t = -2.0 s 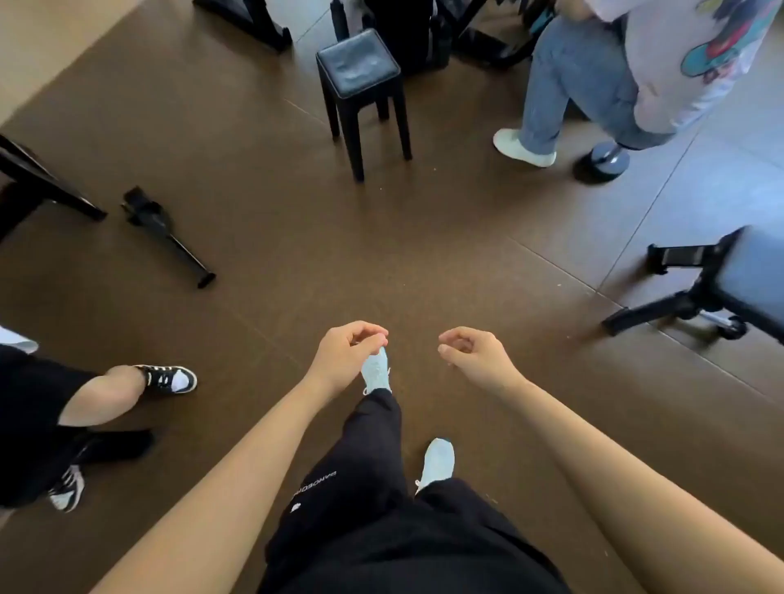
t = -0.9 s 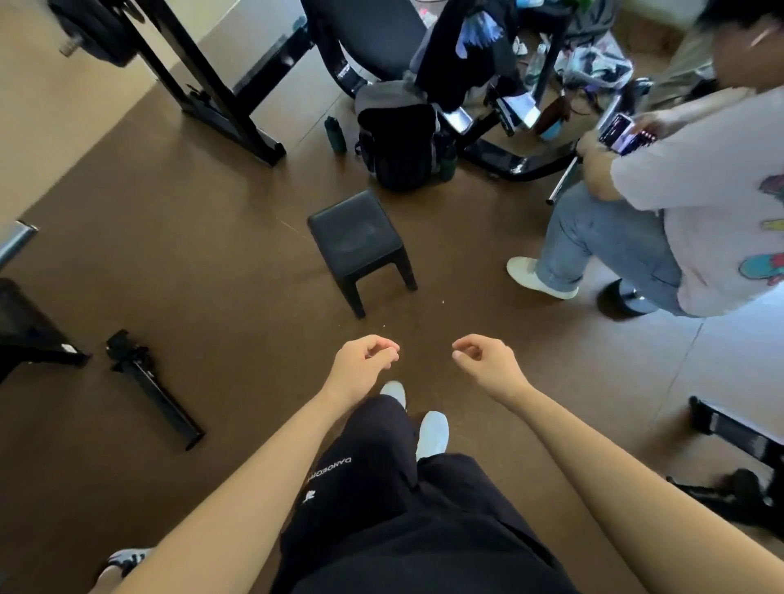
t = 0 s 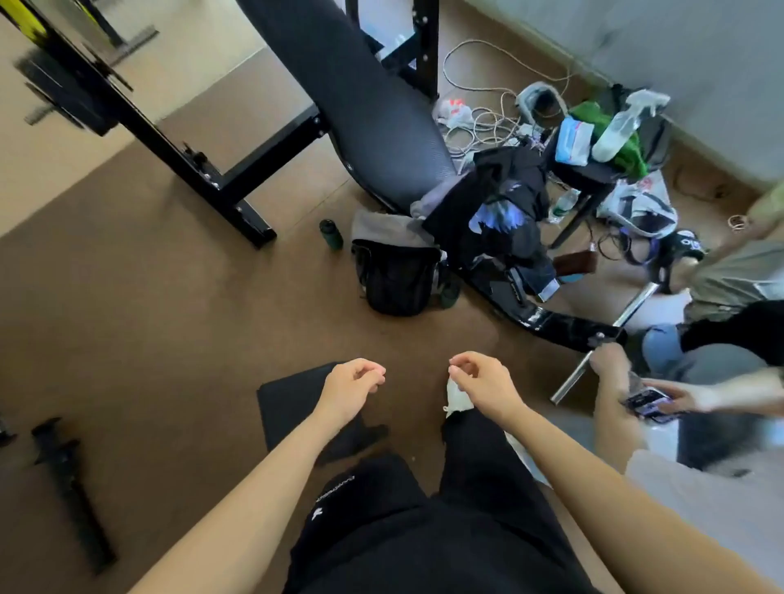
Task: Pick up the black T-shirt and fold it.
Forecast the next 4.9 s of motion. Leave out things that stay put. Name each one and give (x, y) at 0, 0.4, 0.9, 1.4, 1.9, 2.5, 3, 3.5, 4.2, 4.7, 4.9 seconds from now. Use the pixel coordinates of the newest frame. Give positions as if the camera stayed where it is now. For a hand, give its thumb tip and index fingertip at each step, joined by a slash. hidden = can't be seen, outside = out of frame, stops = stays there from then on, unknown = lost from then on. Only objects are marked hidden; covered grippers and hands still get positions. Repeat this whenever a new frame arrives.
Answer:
black T-shirt with eagle print: (496, 214) (496, 214) (496, 214) (499, 200) (468, 192) (474, 211) (489, 234) (416, 244) (312, 211) (295, 229) (297, 234)
left hand: (375, 373)/(385, 376) (425, 247)/(431, 251) (458, 167)/(460, 175) (485, 130)/(488, 136) (448, 104)/(452, 110) (445, 190)/(442, 169) (487, 176)/(482, 175) (406, 191)/(403, 182) (257, 152)/(264, 143) (229, 182)/(229, 178) (223, 192)/(218, 190)
right hand: (452, 369)/(450, 368) (488, 245)/(486, 245) (502, 177)/(517, 165) (501, 188)/(509, 161) (500, 162)/(507, 141) (510, 167)/(502, 158) (523, 199)/(513, 155) (464, 215)/(462, 215) (361, 223)/(369, 221) (345, 240)/(343, 239) (344, 245)/(346, 243)

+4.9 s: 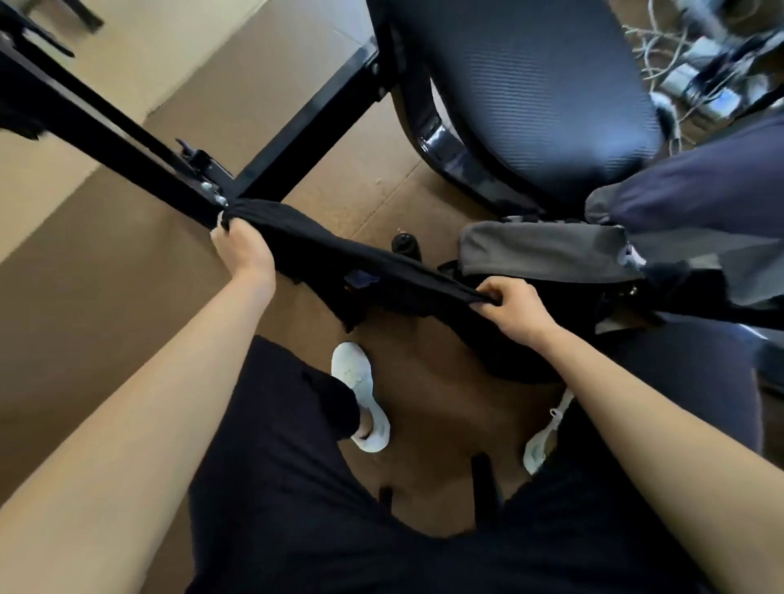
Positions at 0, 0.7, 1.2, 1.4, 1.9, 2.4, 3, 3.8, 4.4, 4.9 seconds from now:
black T-shirt with eagle print: (365, 276) (362, 331) (340, 325) (323, 317) (352, 303) (395, 296) (454, 287) (355, 307) (349, 290) (374, 300)
left hand: (228, 226)/(220, 222) (97, 238)/(123, 249) (154, 298)/(131, 294) (108, 276)/(123, 293) (201, 342)/(214, 323) (319, 335)/(318, 332) (408, 303)/(402, 275) (153, 192)/(183, 206) (165, 185)/(173, 225) (189, 248)/(191, 237)
right hand: (474, 305)/(476, 300) (550, 145)/(535, 148) (500, 141)/(492, 128) (451, 124)/(456, 153) (429, 138)/(422, 111) (409, 122)/(396, 114) (435, 98)/(441, 89) (447, 230)/(465, 224) (530, 137)/(534, 153) (577, 195)/(574, 175)

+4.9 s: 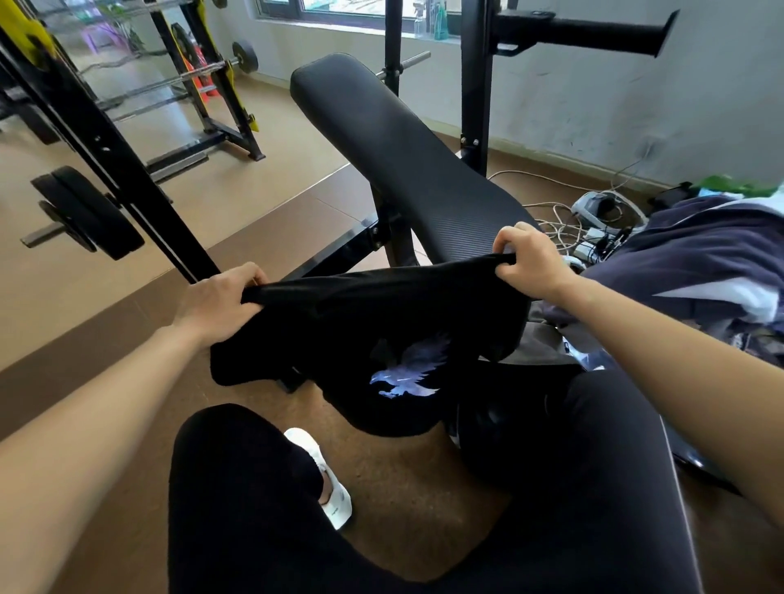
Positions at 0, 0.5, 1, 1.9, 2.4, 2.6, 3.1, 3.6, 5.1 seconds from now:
black T-shirt with eagle print: (380, 337) (387, 333) (397, 351) (380, 356) (384, 351) (387, 353) (398, 383) (419, 375) (410, 321)
left hand: (259, 297)/(264, 288) (255, 288)/(268, 299) (276, 312)/(285, 305) (276, 308)/(283, 305) (310, 302)/(300, 290) (309, 285)/(292, 296) (377, 312)/(366, 307) (385, 320)/(405, 305) (425, 359)/(403, 337)
right hand: (502, 270)/(498, 259) (500, 233)/(497, 251) (512, 259)/(519, 257) (464, 293)/(455, 284) (467, 274)/(482, 278) (465, 269)/(485, 276) (414, 287)/(424, 292) (415, 326)/(414, 313) (406, 235)/(402, 229)

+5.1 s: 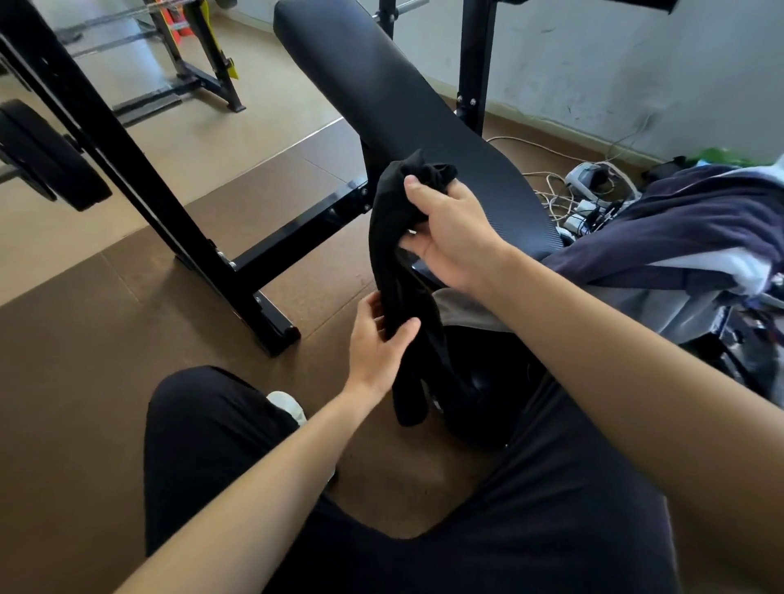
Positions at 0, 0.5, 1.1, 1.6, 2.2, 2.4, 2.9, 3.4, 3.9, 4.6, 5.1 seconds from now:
black T-shirt with eagle print: (404, 282) (432, 241) (387, 348) (383, 341) (378, 340) (380, 331) (387, 382) (442, 385) (463, 352) (462, 359) (446, 353)
left hand: (418, 322)/(395, 300) (405, 309)/(404, 312) (345, 313)/(342, 301) (367, 299)/(337, 271) (351, 288)/(354, 267) (305, 289)/(325, 275) (327, 304)/(352, 296) (386, 342)/(408, 339) (473, 374)/(484, 366) (442, 369)/(435, 361) (432, 350)/(421, 342)
right hand: (404, 186)/(399, 181) (471, 165)/(473, 150) (463, 328)/(469, 318) (434, 342)/(435, 322) (427, 360)/(426, 354) (442, 345)/(443, 337) (457, 400)/(398, 385) (489, 396)/(484, 343) (473, 342)/(494, 325) (499, 348)/(487, 306) (482, 354)/(485, 315)

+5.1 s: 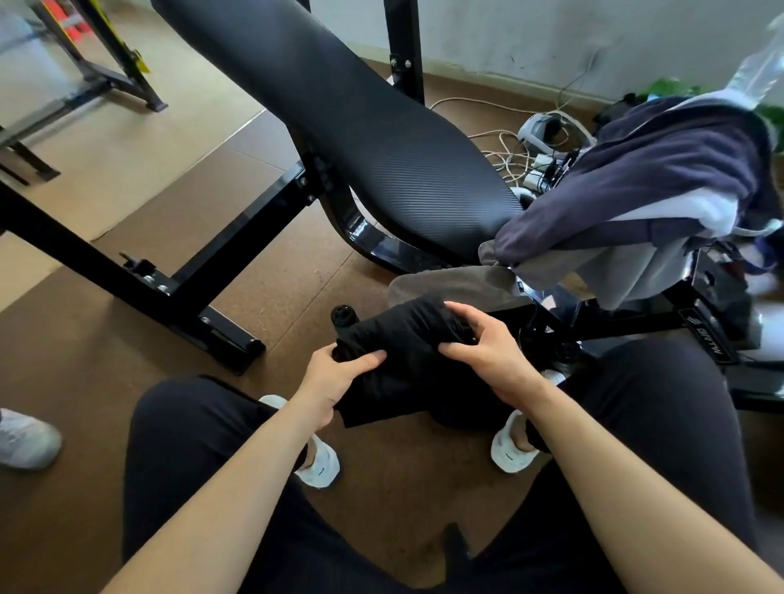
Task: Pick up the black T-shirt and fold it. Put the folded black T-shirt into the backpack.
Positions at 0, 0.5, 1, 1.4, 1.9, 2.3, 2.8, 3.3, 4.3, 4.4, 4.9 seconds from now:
black T-shirt with eagle print: (402, 358) (382, 356) (402, 353) (396, 358) (406, 395) (406, 390) (404, 371) (436, 360) hidden hidden hidden
black and gray backpack: (466, 318) (466, 318) (466, 318) (466, 318) (466, 318) (466, 318) (457, 327) (460, 313) (454, 313) (453, 315) (454, 300)
left hand: (386, 357)/(375, 347) (366, 344)/(381, 338) (379, 337)/(389, 331) (386, 357)/(398, 336) (415, 365)/(398, 332) (423, 364)/(399, 352) (411, 348)/(388, 337) (442, 346)/(416, 345) (449, 382)/(425, 392) (441, 382)/(423, 389) (397, 307)/(406, 321)
right hand: (441, 352)/(437, 307) (399, 407)/(374, 350) (440, 325)/(451, 302) (394, 362)/(407, 312) (407, 407)/(398, 372) (440, 393)/(458, 392) (484, 335)/(500, 299) (496, 274)/(486, 253) (489, 267)/(477, 247) (488, 271)/(475, 250) (495, 268)/(490, 245)

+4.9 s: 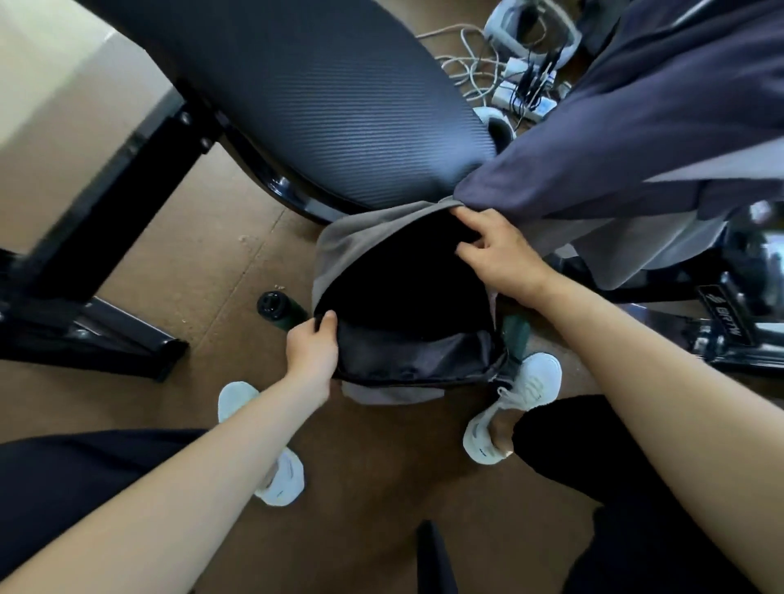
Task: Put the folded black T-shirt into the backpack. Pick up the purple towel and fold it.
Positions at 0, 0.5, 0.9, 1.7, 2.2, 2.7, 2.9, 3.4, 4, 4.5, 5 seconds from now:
black and gray backpack: (404, 300) (366, 319) (379, 316) (378, 346) stops
purple towel: (643, 122) (643, 122) (643, 122) (643, 122) (652, 110) (562, 163) (440, 178) (320, 244) (315, 284) (369, 350) (397, 427)
light gray towel: (637, 242) (637, 242) (637, 242) (637, 242) (637, 242) (681, 141) (640, 166) (507, 218) stops
left hand: (329, 310)/(343, 329) (298, 341)/(291, 332) (318, 343)/(318, 331) (472, 240)/(469, 196) (431, 177)/(464, 159) (320, 212)/(334, 207) (233, 205)/(252, 206) (221, 205)/(282, 210) (226, 230)/(276, 244) (284, 322)/(257, 293) (335, 425)/(348, 423)
right hand: (461, 248)/(453, 210) (440, 267)/(434, 236) (449, 291)/(439, 268) (522, 209)/(526, 199) (654, 193)/(766, 145) (567, 177)/(560, 172) (504, 171)/(507, 218) (427, 237)/(427, 183) (369, 248)/(367, 261) (341, 285)/(327, 321) (343, 370)/(352, 417)

